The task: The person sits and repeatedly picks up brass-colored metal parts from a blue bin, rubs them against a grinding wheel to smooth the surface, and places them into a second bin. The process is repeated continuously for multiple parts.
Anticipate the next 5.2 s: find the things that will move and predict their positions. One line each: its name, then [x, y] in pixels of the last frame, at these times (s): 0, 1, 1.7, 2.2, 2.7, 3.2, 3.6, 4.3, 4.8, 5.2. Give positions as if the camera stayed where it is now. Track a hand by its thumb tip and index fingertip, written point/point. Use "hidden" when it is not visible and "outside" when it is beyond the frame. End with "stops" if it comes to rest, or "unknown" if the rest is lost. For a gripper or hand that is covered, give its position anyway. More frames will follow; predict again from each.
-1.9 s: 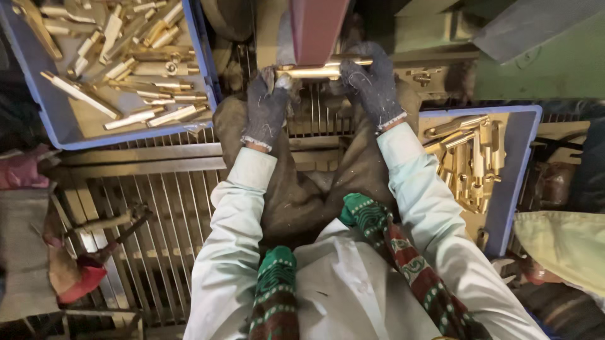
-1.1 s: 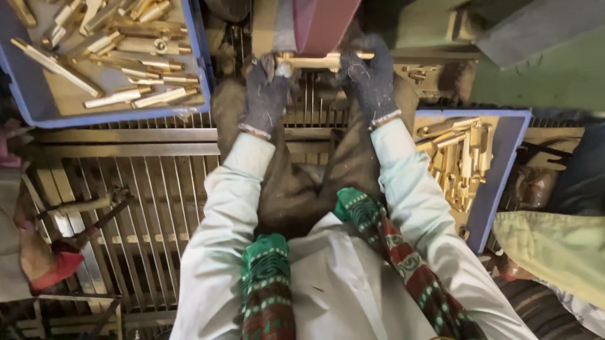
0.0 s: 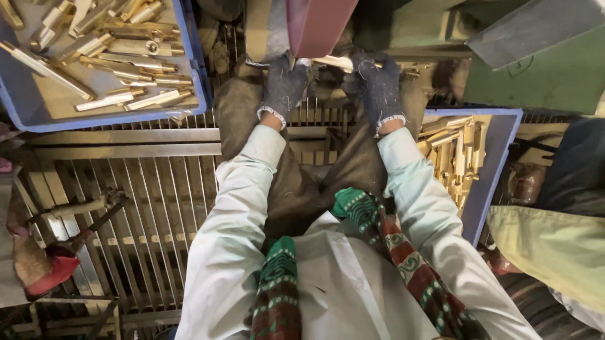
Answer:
brass rod with flat eye end: [333, 62] [324, 65] [323, 68] [340, 137] [319, 93] [320, 89] [333, 125] [324, 95] [321, 97] [329, 115]
worn cloth finger pad: [286, 60] [276, 67] [269, 76] [313, 119] [309, 72] [300, 67] [317, 107] [316, 68] [305, 74] [317, 87]
left hand: [308, 62]/[309, 62] [293, 69]/[292, 65] [286, 76]/[286, 67] [323, 142]/[324, 110] [315, 68]/[323, 65] [299, 75]/[301, 65] [333, 129]/[330, 101] [314, 72]/[322, 67] [309, 70]/[314, 70] [325, 94]/[326, 80]
right hand: [363, 62]/[372, 53] [346, 63]/[356, 48] [349, 72]/[370, 41] [336, 166]/[348, 124] [316, 132]/[311, 104] [321, 91]/[310, 91] [323, 164]/[326, 125] [309, 139]/[318, 106] [320, 116]/[313, 112] [323, 156]/[316, 128]

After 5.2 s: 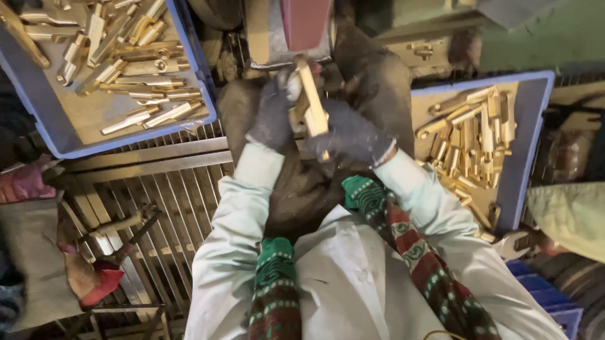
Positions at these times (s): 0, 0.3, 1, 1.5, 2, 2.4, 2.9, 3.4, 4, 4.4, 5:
brass rod with flat eye end: [313, 106] [196, 88] [107, 102] stops
brass rod with flat eye end: hidden hidden [439, 117] [445, 103] [344, 109] [314, 57] [312, 43] [316, 65] [288, 38] [286, 39] [317, 74]
worn cloth finger pad: [298, 79] [177, 98] [174, 103] [222, 103] [304, 96] [270, 68] [266, 54] [265, 69] [246, 19] [249, 19] [258, 76]
left hand: [306, 85]/[306, 71] [159, 94]/[159, 73] [130, 97]/[153, 75] [194, 95]/[220, 69] [329, 126]/[317, 91] [286, 72]/[285, 53] [286, 58]/[283, 55] [287, 79]/[276, 51] [261, 22]/[254, 12] [264, 15]/[247, 8] [279, 88]/[270, 61]
right hand: [307, 148]/[300, 120] [383, 124]/[405, 92] [444, 104]/[464, 100] [447, 108]/[470, 103] [397, 99]/[391, 78] [342, 56]/[344, 40] [341, 38]/[345, 20] [339, 84]/[347, 51] [300, 68]/[301, 60] [298, 60]/[299, 54] [344, 87]/[352, 46]

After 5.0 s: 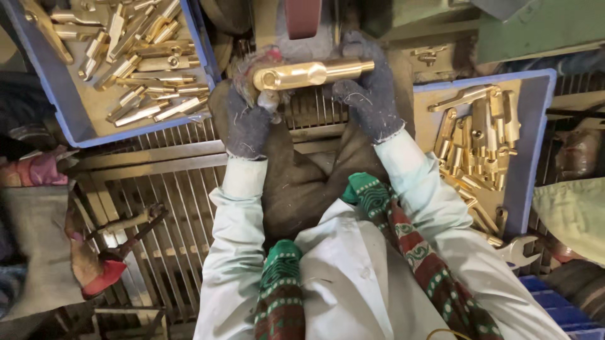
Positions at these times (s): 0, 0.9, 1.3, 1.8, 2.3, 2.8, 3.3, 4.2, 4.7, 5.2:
brass rod with flat eye end: [312, 74] [308, 48] [311, 47] [341, 67] [330, 57] [325, 46] [318, 56] [318, 96] [311, 91] [317, 84]
worn cloth finger pad: [255, 74] [266, 59] [264, 61] [294, 67] [290, 62] [281, 57] [276, 71] [299, 77] [297, 68] [294, 65]
left hand: [275, 85]/[268, 61] [281, 57]/[282, 58] [281, 57]/[281, 50] [312, 77]/[311, 55] [305, 57]/[307, 54] [296, 61]/[295, 56] [291, 72]/[288, 66] [310, 85]/[313, 66] [301, 64]/[310, 66] [302, 63]/[306, 58]
right hand: [337, 85]/[346, 47] [328, 39]/[342, 31] [335, 42]/[349, 23] [367, 72]/[377, 46] [357, 53]/[368, 41] [349, 47]/[362, 28] [348, 53]/[359, 32] [317, 132]/[321, 85] [310, 122]/[306, 107] [313, 102]/[304, 95]

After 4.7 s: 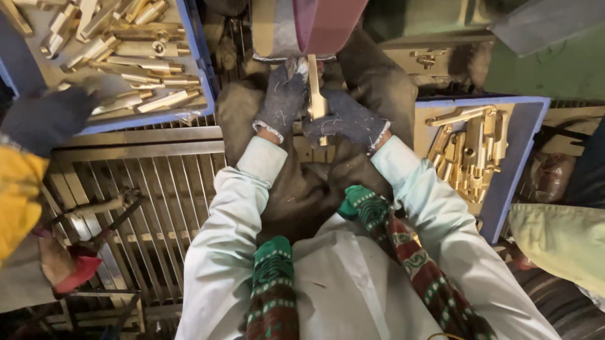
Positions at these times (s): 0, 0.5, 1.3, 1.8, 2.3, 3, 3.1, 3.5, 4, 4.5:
brass rod with flat eye end: [317, 96] [323, 90] [321, 91] [316, 75] [186, 95] [40, 72] stops
brass rod with flat eye end: [458, 116] [458, 116] [458, 116] [458, 116] [458, 116] [458, 108] [474, 119] [387, 122] [332, 99] [319, 43]
worn cloth finger pad: [301, 67] [298, 64] [309, 64] [301, 59] [171, 100] [175, 103] [204, 107] [318, 123] [278, 105] [263, 54]
left hand: [306, 64]/[314, 65] [307, 62]/[311, 57] [319, 75]/[330, 59] [316, 72]/[307, 56] [151, 84]/[159, 68] [150, 92]/[160, 79] [184, 97]/[196, 82] [335, 141]/[323, 107] [295, 116]/[291, 87] [284, 56]/[283, 54]
right hand: [313, 129]/[308, 111] [320, 112]/[309, 101] [308, 139]/[313, 112] [315, 95]/[308, 78] [377, 123]/[399, 96] [453, 103]/[477, 106] [472, 118]/[488, 114] [398, 137]/[422, 101] [361, 102]/[363, 78] [344, 36]/[354, 20]

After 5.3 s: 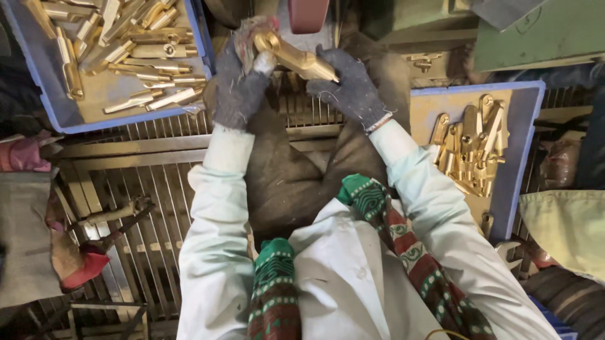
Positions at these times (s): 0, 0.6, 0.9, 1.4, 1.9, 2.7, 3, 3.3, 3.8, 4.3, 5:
brass rod with flat eye end: [298, 59] [290, 33] [290, 43] [321, 88] [309, 51] [313, 53] [339, 89] [345, 60] [334, 61] [329, 57] [323, 60]
worn cloth finger pad: [253, 40] [255, 17] [249, 31] [262, 88] [258, 64] [265, 68] [284, 87] [296, 64] [287, 67] [281, 65] [272, 74]
left hand: [273, 51]/[266, 26] [271, 20]/[252, 13] [268, 33]/[258, 28] [286, 94]/[274, 69] [274, 73]/[271, 62] [283, 66]/[282, 61] [303, 101]/[299, 74] [307, 66]/[311, 54] [301, 69]/[300, 65] [295, 70]/[296, 67] [289, 75]/[289, 75]
right hand: [306, 88]/[317, 48] [301, 58]/[303, 49] [298, 69]/[302, 61] [340, 97]/[348, 72] [335, 54]/[347, 28] [336, 53]/[351, 29] [361, 93]/[370, 72] [369, 62]/[379, 45] [354, 61]/[366, 47] [348, 58]/[358, 46] [349, 66]/[373, 36]

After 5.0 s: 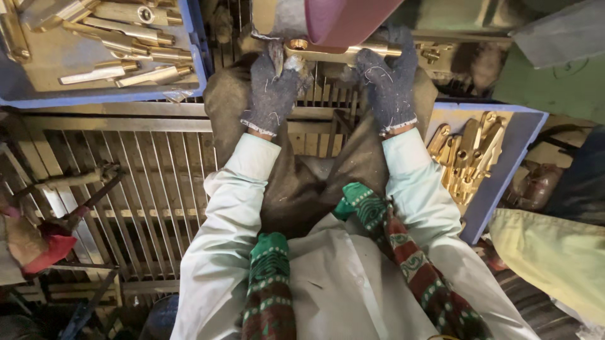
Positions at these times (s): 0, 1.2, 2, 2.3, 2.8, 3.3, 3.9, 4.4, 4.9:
brass rod with flat eye end: [340, 51] [327, 76] [326, 75] [337, 130] [336, 111] [322, 88] [328, 79] [89, 51] [46, 28]
brass rod with flat eye end: [438, 142] [438, 142] [438, 142] [438, 142] [438, 142] [438, 142] [438, 142] [433, 137] [453, 114]
worn cloth finger pad: [277, 57] [313, 52] [299, 44] [320, 106] [322, 77] [310, 53] [305, 44] [88, 75] [146, 72]
left hand: [297, 60]/[296, 59] [325, 59]/[333, 48] [307, 61]/[309, 53] [337, 137]/[329, 102] [335, 94]/[335, 76] [318, 54]/[331, 51] [309, 45]/[312, 41] [39, 45]/[26, 23] [83, 54]/[106, 31]
right hand: [367, 61]/[398, 28] [310, 118]/[319, 75] [330, 85]/[315, 82] [329, 159]/[328, 132] [315, 147]/[328, 103] [299, 124]/[311, 91] [316, 113]/[318, 113] [430, 136]/[445, 139] [430, 129]/[444, 134]

